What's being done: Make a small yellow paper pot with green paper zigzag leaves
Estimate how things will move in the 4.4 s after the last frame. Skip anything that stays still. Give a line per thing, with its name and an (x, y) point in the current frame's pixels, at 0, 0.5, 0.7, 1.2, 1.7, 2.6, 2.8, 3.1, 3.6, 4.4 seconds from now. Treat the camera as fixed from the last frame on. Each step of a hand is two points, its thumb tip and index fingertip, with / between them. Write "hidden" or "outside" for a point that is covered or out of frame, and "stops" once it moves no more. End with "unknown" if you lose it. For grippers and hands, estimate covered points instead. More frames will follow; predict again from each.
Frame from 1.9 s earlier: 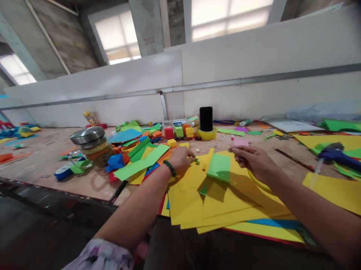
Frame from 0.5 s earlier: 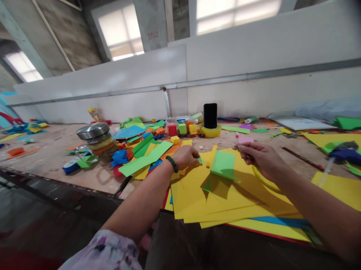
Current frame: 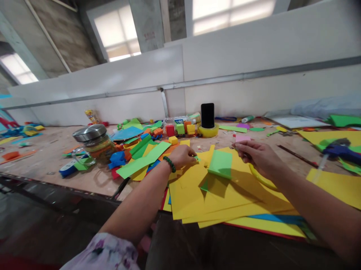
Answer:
small folded green paper piece: (197, 158) (219, 157) (223, 155) (225, 164) (223, 157) (221, 160) (221, 161) (221, 161) (219, 163) (219, 159)
left hand: (196, 160)/(197, 157) (220, 161)/(215, 157) (222, 158)/(221, 158) (226, 165)/(227, 171) (224, 160)/(218, 158) (223, 166)/(225, 170) (222, 167)/(225, 172) (221, 168)/(225, 173) (218, 169)/(221, 174) (218, 165)/(221, 172)
right hand: (235, 145)/(234, 148) (225, 153)/(226, 162) (225, 156)/(227, 163) (228, 159)/(227, 164) (232, 161)/(231, 163) (228, 162)/(225, 164) (226, 163)/(223, 166) (227, 164)/(225, 166) (223, 168)/(225, 172) (225, 166)/(219, 165)

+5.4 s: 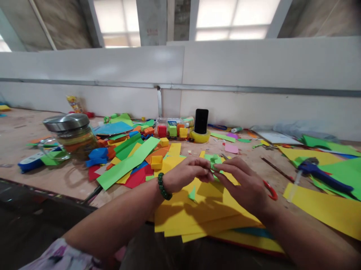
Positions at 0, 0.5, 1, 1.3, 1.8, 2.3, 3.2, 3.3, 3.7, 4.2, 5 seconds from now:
small folded green paper piece: (213, 165) (214, 168) (213, 166) (216, 165) (215, 168) (208, 156) (207, 156) (208, 157) hidden hidden hidden
yellow-handled scissors: hidden hidden hidden hidden hidden (248, 178) (240, 174) (238, 175) (235, 178) (237, 180) (268, 179)
left hand: (211, 175)/(214, 176) (212, 178)/(217, 177) (217, 175)/(219, 173) (220, 166)/(218, 174) (223, 174)/(218, 165) (214, 163)/(207, 161) (213, 163)/(209, 157) (213, 165)/(210, 158) (212, 169)/(210, 162) (213, 170)/(211, 167) (206, 155)/(199, 157)
right hand: (218, 173)/(214, 169) (218, 172)/(214, 170) (221, 170)/(213, 171) (220, 167)/(216, 165) (220, 164)/(221, 173) (248, 179)/(255, 182) (228, 186)/(225, 163) (225, 186)/(226, 162) (225, 188)/(226, 164) (226, 187)/(225, 170) (252, 162)/(254, 162)

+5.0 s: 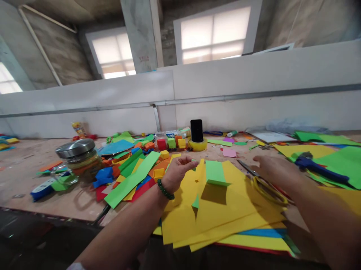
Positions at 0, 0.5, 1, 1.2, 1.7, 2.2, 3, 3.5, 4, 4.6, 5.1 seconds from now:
small folded green paper piece: hidden (198, 176) (205, 164) (205, 164) (204, 166) (204, 166) (206, 165) (183, 150) (155, 157) hidden hidden
light green rectangular paper sheet: (215, 172) (215, 172) (215, 172) (215, 172) (215, 172) (215, 172) (215, 172) (217, 173) (225, 147) (214, 146) (221, 150)
left hand: (202, 163)/(196, 166) (206, 168)/(204, 175) (206, 172)/(206, 159) (208, 169)/(207, 162) (205, 166)/(210, 161) (204, 163)/(207, 165) (205, 162)/(209, 161) (187, 151)/(184, 143) (166, 153)/(164, 148) (175, 165)/(176, 161) (201, 178)/(205, 178)
right hand: (248, 164)/(250, 163) (205, 172)/(201, 170) (208, 163)/(208, 167) (208, 164)/(208, 170) (209, 165)/(207, 170) (206, 170)/(204, 171) (208, 173)/(210, 168) (225, 187)/(221, 185) (235, 145)/(229, 149) (230, 150)/(226, 150) (227, 153)/(227, 156)

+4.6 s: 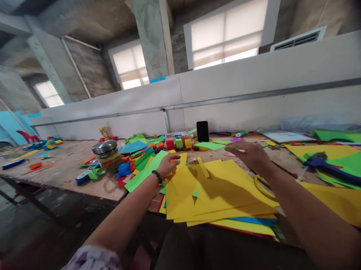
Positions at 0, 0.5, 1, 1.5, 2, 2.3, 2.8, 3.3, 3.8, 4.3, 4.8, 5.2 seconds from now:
light green rectangular paper sheet: (212, 146) (221, 149) (232, 157) (232, 157) (231, 158) (210, 146) (211, 165) (212, 164) (211, 164) (210, 183) (208, 183) (207, 181)
narrow yellow paper strip: (203, 167) (206, 169) (198, 156) (197, 153) (187, 151) (188, 166) stops
left hand: (181, 162)/(181, 159) (203, 174)/(208, 175) (199, 166)/(208, 164) (201, 156)/(201, 161) (191, 154)/(191, 157) (190, 153)/(181, 142) (198, 163)/(193, 166) (194, 160)/(188, 159) (191, 164)/(194, 167) (193, 195)/(192, 195) (194, 192)/(195, 194) (201, 190)/(199, 195)
right hand: (228, 149)/(225, 149) (228, 152)/(229, 155) (210, 160)/(208, 167) (202, 169)/(205, 175) (233, 165)/(231, 165) (222, 153)/(223, 153) (223, 156)/(225, 158) (229, 160)/(232, 162) (233, 167)/(231, 171) (234, 193)/(226, 194) (224, 193)/(220, 195) (214, 190)/(213, 193)

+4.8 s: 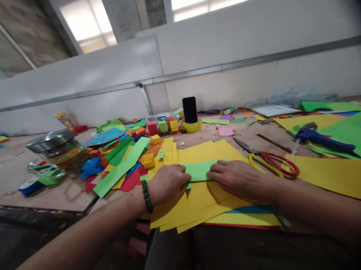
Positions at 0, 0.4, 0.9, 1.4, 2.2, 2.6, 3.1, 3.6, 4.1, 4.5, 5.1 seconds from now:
left hand: (184, 182)/(185, 184) (192, 179)/(190, 184) (192, 176)/(193, 180) (187, 178)/(192, 181) (183, 181)/(189, 184) (182, 180)/(185, 184) (179, 181)/(182, 184) (180, 181)/(186, 181) (187, 179)/(190, 182) (187, 175)/(187, 179) (186, 174)/(182, 180)
right hand: (218, 179)/(214, 181) (207, 177)/(205, 180) (209, 176)/(206, 179) (210, 175)/(208, 178) (215, 177)/(210, 181) (216, 177)/(212, 182) (217, 178)/(213, 182) (217, 177)/(213, 181) (215, 178)/(209, 178) (212, 171)/(212, 177) (212, 169)/(218, 176)

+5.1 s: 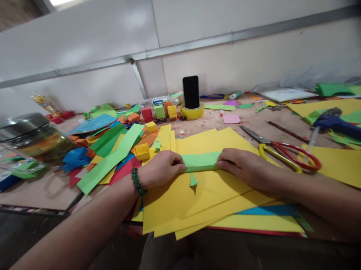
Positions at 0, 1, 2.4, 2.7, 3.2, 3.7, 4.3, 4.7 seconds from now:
left hand: (185, 167)/(181, 173) (188, 171)/(183, 174) (184, 170)/(178, 173) (176, 172)/(173, 175) (175, 169)/(166, 175) (172, 170)/(164, 176) (171, 171)/(161, 179) (174, 168)/(164, 177)
right hand: (217, 161)/(223, 169) (216, 164)/(221, 169) (218, 164)/(232, 170) (217, 165)/(231, 170) (220, 164)/(233, 172) (226, 166)/(241, 174) (231, 164)/(248, 172) (230, 162)/(248, 172)

